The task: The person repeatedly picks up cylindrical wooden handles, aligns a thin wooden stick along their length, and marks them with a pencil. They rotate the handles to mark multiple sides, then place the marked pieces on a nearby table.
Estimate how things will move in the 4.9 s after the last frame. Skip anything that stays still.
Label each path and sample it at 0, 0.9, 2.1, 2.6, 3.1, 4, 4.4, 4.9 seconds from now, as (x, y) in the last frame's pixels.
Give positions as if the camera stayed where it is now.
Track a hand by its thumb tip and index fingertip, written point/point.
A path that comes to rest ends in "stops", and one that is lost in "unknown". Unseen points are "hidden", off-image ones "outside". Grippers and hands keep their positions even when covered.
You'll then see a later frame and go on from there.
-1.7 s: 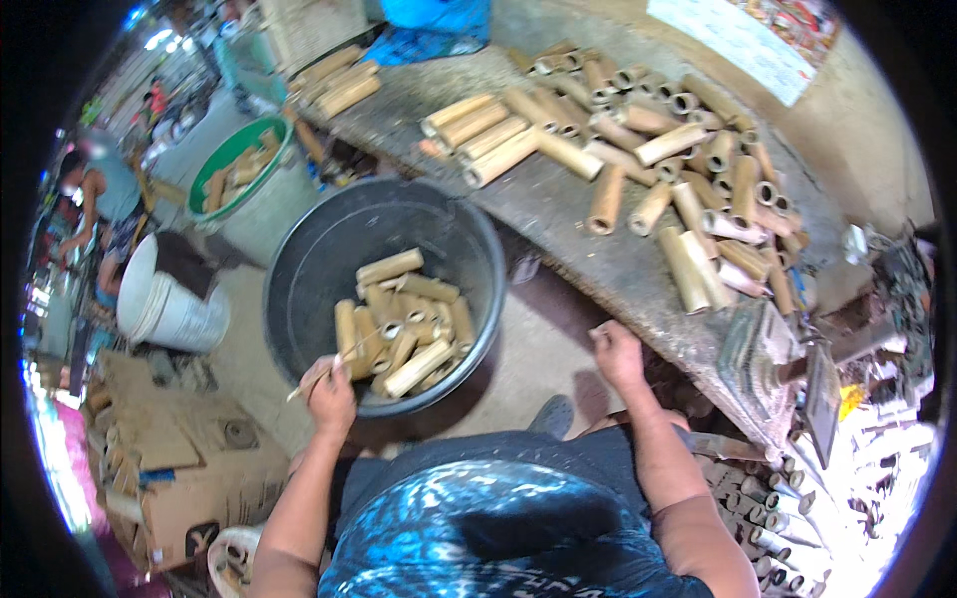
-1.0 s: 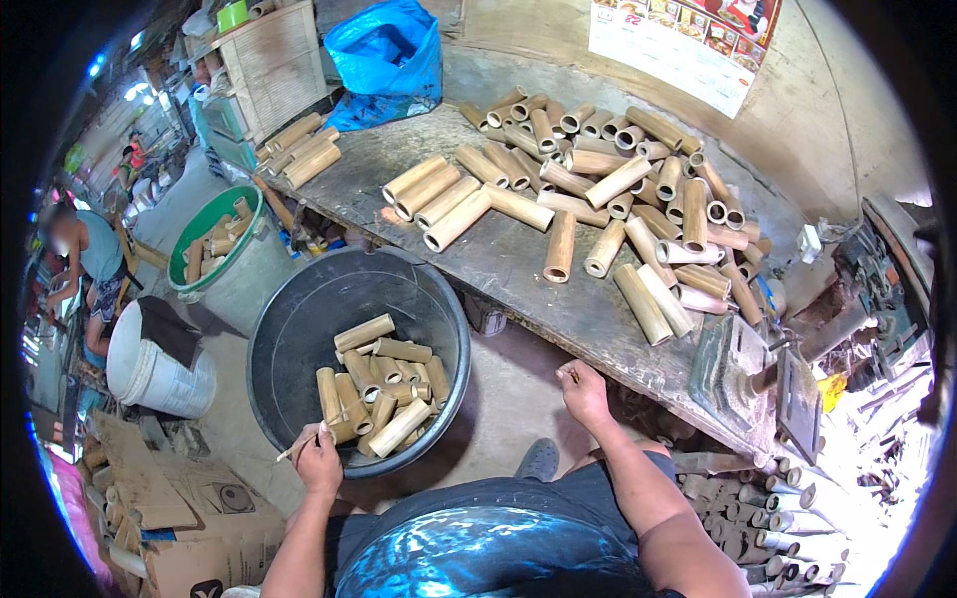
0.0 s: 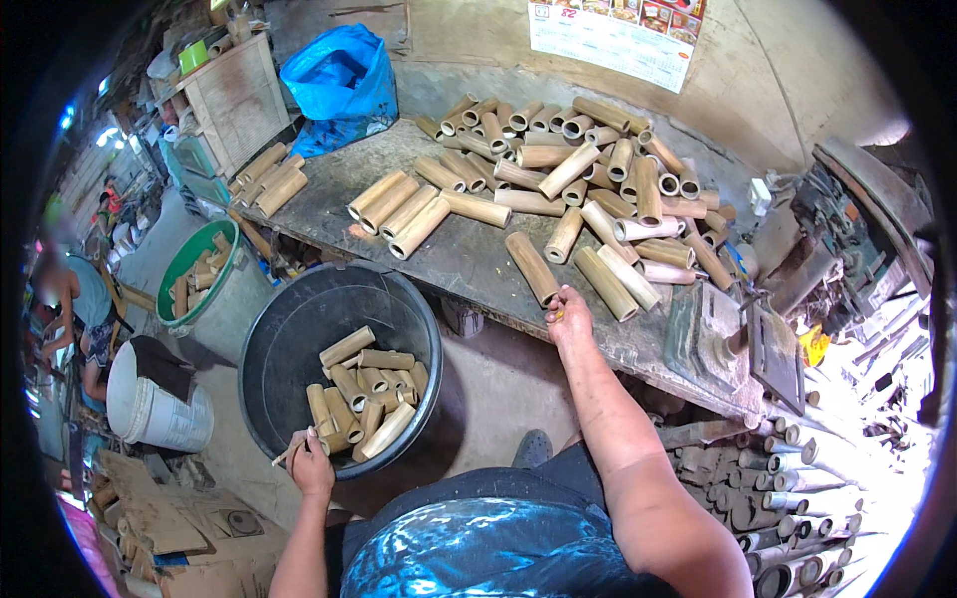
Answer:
tan bamboo tube handle: (532, 269) (452, 466) (426, 488) (429, 492) (444, 485) (434, 477) (432, 471) (425, 474)
thin wooden measuring stick: (299, 444) (386, 489) (384, 505) (380, 501) (384, 482) (385, 470) (383, 471) (382, 489)
short yellow pencil: (556, 314) hidden hidden hidden hidden (527, 433) stops
left hand: (310, 431)/(313, 438) (351, 491)/(371, 488) (345, 507)/(361, 509) (349, 501)/(350, 507) (376, 495)/(362, 469) (371, 475)/(378, 463) (369, 476)/(364, 465) (372, 488)/(382, 464)
right hand: (561, 286)/(560, 288) (538, 437)/(537, 423) (509, 485)/(512, 454) (507, 466)/(508, 458) (507, 436)/(508, 434) (496, 438)/(501, 436) (495, 434)/(499, 429) (494, 444)/(499, 438)

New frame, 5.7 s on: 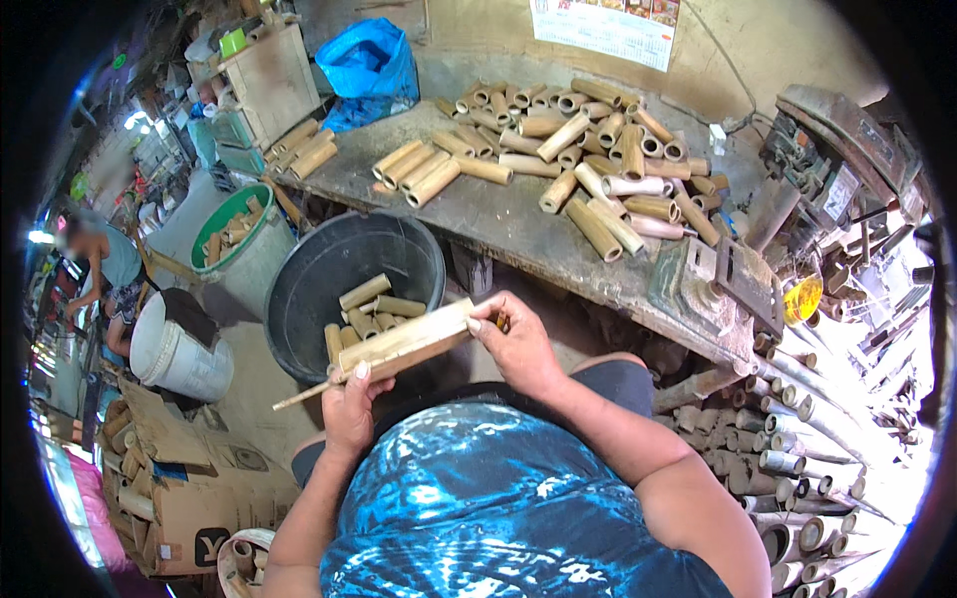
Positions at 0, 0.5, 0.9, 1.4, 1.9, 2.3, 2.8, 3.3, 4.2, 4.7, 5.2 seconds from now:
short yellow pencil: (501, 320) hidden hidden hidden hidden hidden hidden hidden (499, 337) (511, 338) hidden
left hand: (360, 367)/(372, 353) (376, 364)/(397, 357) (373, 368)/(396, 360) (371, 369)/(393, 364) (373, 370)/(394, 361) (373, 369)/(394, 360) (360, 371)/(377, 360) (356, 373)/(369, 357) stops
right hand: (472, 325)/(477, 321) (490, 316)/(489, 311) (626, 192)/(633, 180) (648, 190)/(650, 178) (654, 203)/(655, 203) (627, 158)/(642, 143) (511, 128)/(516, 101) (488, 323)/(486, 320) (475, 332)/(475, 327) stops

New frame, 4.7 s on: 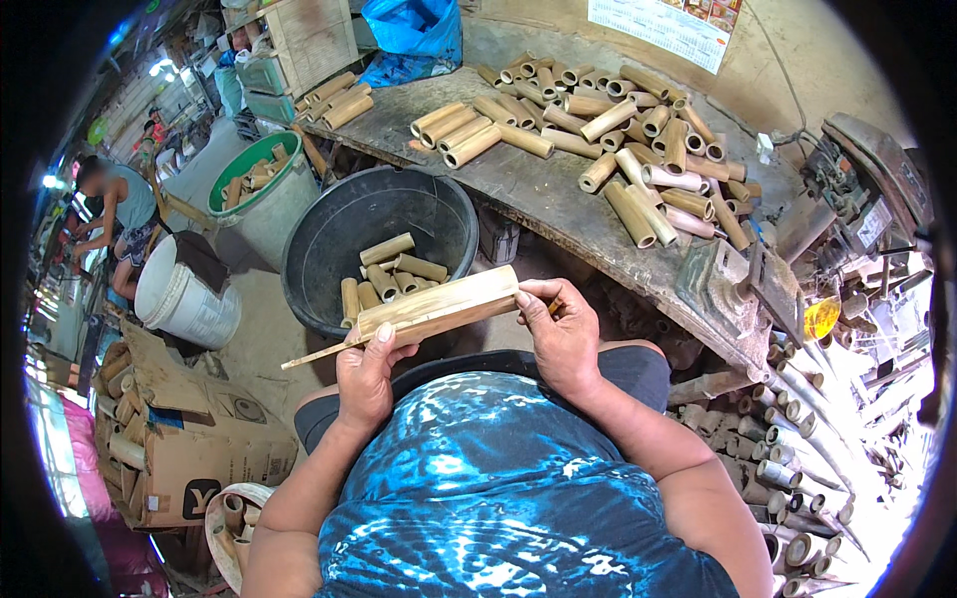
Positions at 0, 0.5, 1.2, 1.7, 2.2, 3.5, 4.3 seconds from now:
tan bamboo tube handle: (440, 306) (438, 309) (443, 310) (441, 305) (439, 308) (423, 370) (421, 374)
thin wooden measuring stick: (401, 330) (399, 331) (400, 332) (402, 329) (401, 330) (377, 379) (376, 382)
short yellow pencil: (553, 306) hidden hidden hidden hidden (509, 356) (509, 358)
left hand: (381, 328)/(395, 311) (382, 328)/(397, 312) (382, 329)/(398, 314) (380, 328)/(401, 314) (382, 331)/(404, 317) (368, 377)/(383, 370) (368, 379)/(382, 376)
right hand: (520, 296)/(519, 291) (519, 303)/(522, 291) (524, 301)/(525, 293) (521, 296)/(522, 289) (524, 293)/(524, 289) (494, 365)/(496, 360) (494, 365)/(496, 361)

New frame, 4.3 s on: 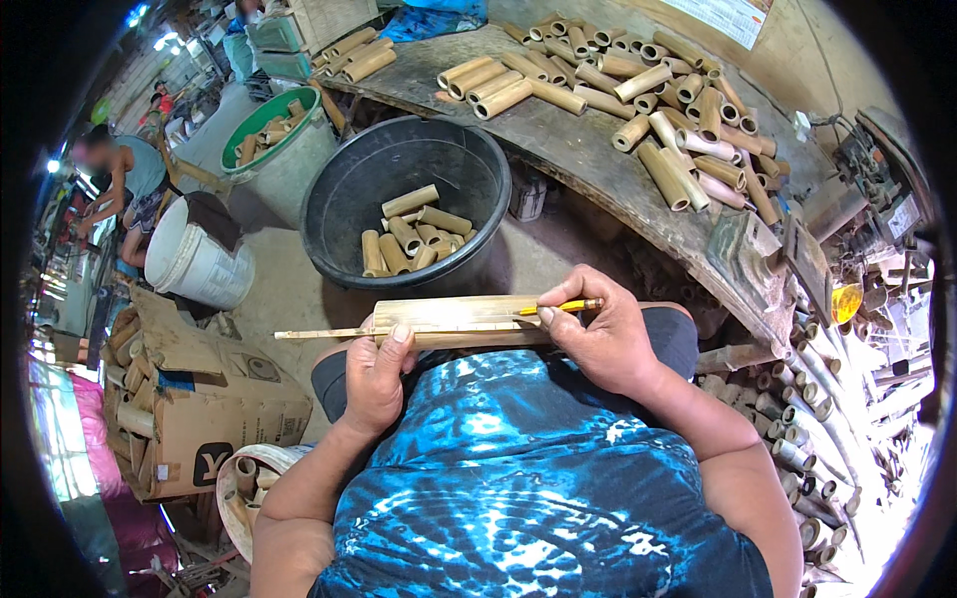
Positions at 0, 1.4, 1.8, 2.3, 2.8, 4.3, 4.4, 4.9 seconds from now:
tan bamboo tube handle: (459, 321) (455, 324) (454, 322) (456, 324) (452, 326) (454, 322) (462, 317) (457, 295)
short yellow pencil: (558, 306) (522, 313) (509, 310) (507, 316) (491, 315) (485, 297) (525, 248) (571, 265)
right hand: (542, 313)/(544, 308) (509, 323)/(513, 316) (496, 320)/(497, 311) (495, 326)/(496, 315) (479, 326)/(482, 316) (484, 305)/(475, 295) (524, 272)/(515, 256) (543, 293)/(555, 256)

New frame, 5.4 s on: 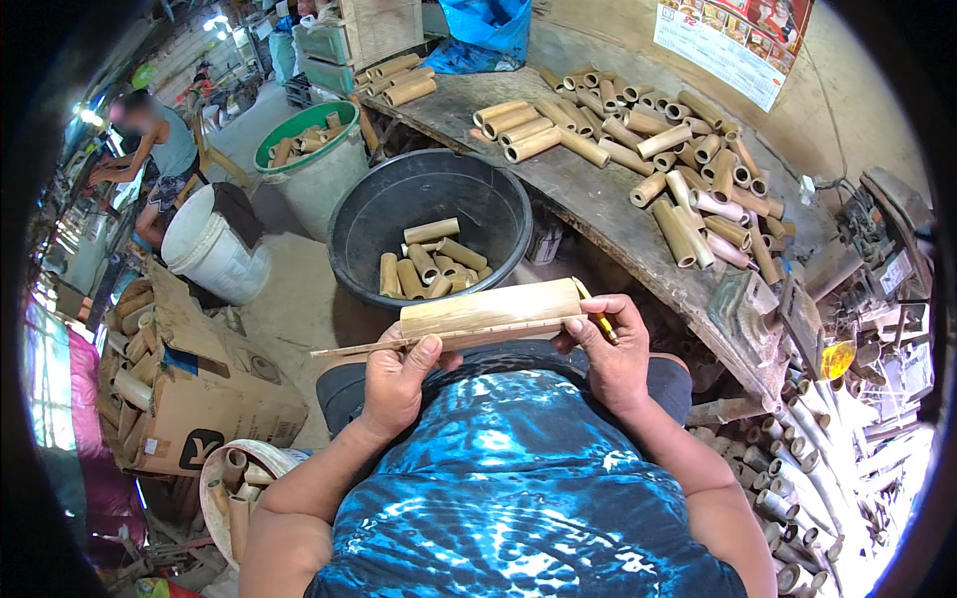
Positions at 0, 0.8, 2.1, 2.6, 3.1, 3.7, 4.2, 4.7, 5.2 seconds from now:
tan bamboo tube handle: (492, 314) (484, 313) (481, 314) (480, 314) (474, 314) (479, 317) (479, 316) (484, 343) (476, 346)
thin wooden measuring stick: (447, 336) (437, 322) (433, 328) (433, 325) (427, 316) (434, 322) (431, 325) (430, 342) (428, 346)
short yellow pencil: (597, 312) (588, 305) (584, 305) (582, 307) (574, 310) (579, 309) (578, 301) (576, 325) (551, 343)
left hand: (429, 339)/(443, 321) (405, 323)/(440, 326) (403, 325)/(434, 322) (403, 322)/(436, 321) (398, 314)/(383, 310) (406, 319)/(425, 314) (408, 323)/(431, 318) (413, 337)/(426, 347) (414, 337)/(427, 347)
right hand: (572, 322)/(581, 307) (573, 310)/(567, 298) (569, 309)/(563, 302) (568, 310)/(563, 301) (558, 315)/(555, 307) (564, 313)/(559, 309) (565, 315)/(559, 305) (577, 329)/(565, 315) (540, 346)/(540, 344)

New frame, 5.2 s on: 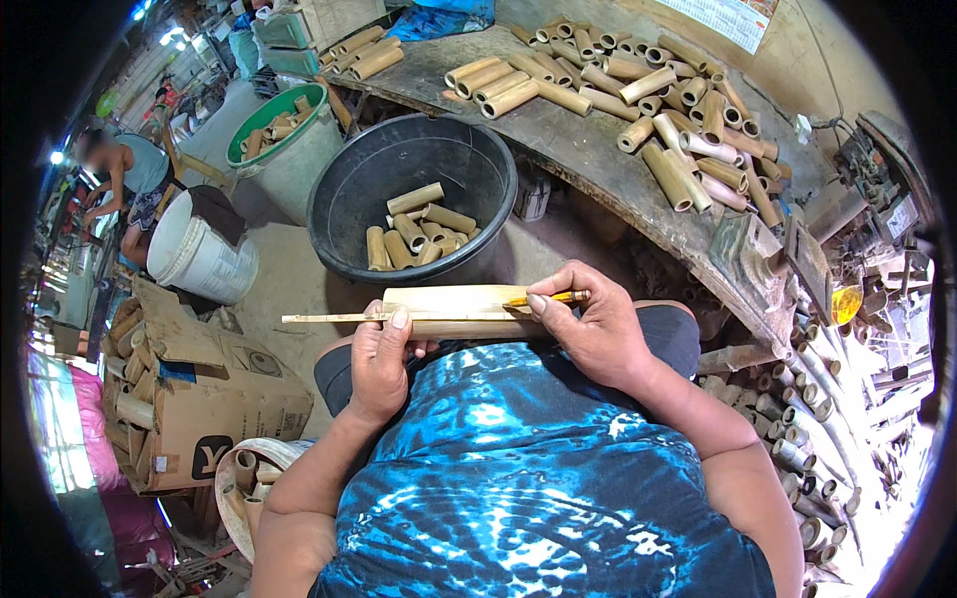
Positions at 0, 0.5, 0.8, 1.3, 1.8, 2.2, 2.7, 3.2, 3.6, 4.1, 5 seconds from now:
tan bamboo tube handle: (467, 311) (466, 311) (468, 310) (462, 314) (463, 316) (465, 311) (464, 283) (466, 266) (464, 272) (469, 268) (460, 292)
thin wooden measuring stick: (416, 317) (415, 318) (414, 318) (413, 320) (414, 321) (415, 320) (413, 317) (419, 294) (414, 297) (422, 296) (411, 306)
short yellow pencil: (547, 299) (547, 300) (554, 286) (496, 297) (499, 298) (512, 276) (577, 261) (576, 252) (572, 241) (586, 244) (615, 241)
left hand: (399, 309)/(415, 318) (400, 311)/(416, 320) (403, 313)/(418, 320) (408, 315)/(424, 319) (411, 316)/(428, 321) (406, 316)/(427, 320) (393, 319)/(414, 306) (388, 292)/(403, 281) (387, 303)/(409, 281) (386, 301)/(410, 275) (377, 306)/(406, 291)
right hand: (536, 304)/(535, 301) (536, 305)/(538, 304) (538, 290)/(541, 287) (484, 303)/(485, 297) (487, 306)/(489, 302) (512, 279)/(505, 272) (552, 271)/(551, 251) (559, 267)/(564, 257) (567, 252)/(563, 249) (569, 260)/(567, 248) (620, 247)/(600, 231)

